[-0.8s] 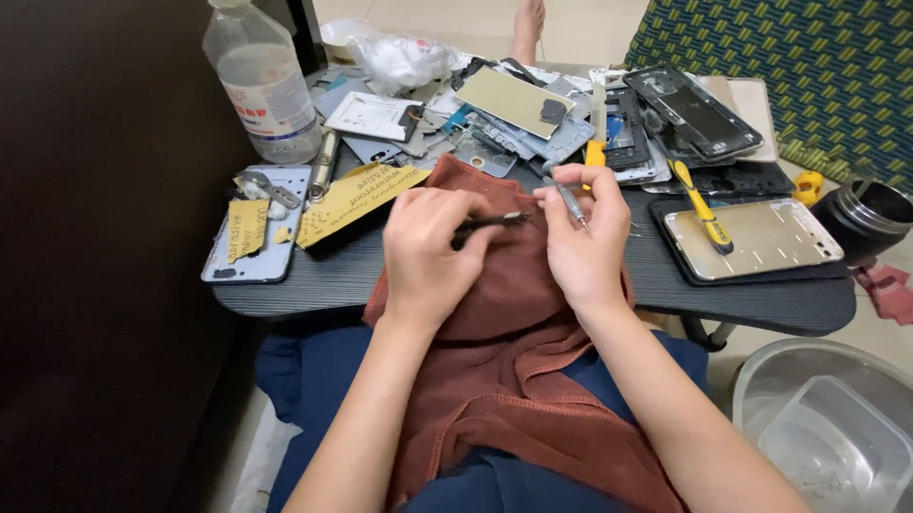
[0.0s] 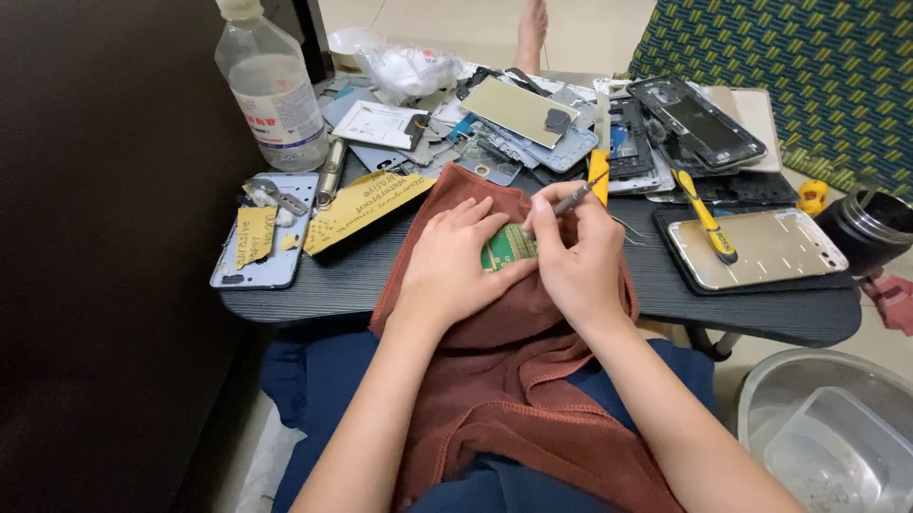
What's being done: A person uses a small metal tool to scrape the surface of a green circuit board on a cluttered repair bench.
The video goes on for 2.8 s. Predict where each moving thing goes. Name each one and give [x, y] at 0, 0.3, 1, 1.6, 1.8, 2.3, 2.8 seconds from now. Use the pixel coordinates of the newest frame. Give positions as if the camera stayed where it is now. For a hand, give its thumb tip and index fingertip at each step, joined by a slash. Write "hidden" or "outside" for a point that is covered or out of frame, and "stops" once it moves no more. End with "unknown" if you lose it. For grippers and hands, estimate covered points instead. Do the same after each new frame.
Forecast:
small gray metal scraping tool: [568, 202] [580, 200] [539, 201] [545, 206] [567, 205] [560, 200] [547, 207]
right hand: [539, 198]/[530, 206] [554, 193]/[538, 208] [517, 212]/[512, 224] [530, 202]/[519, 217] [549, 194]/[532, 214] [542, 192]/[521, 217] [532, 209]/[525, 210]

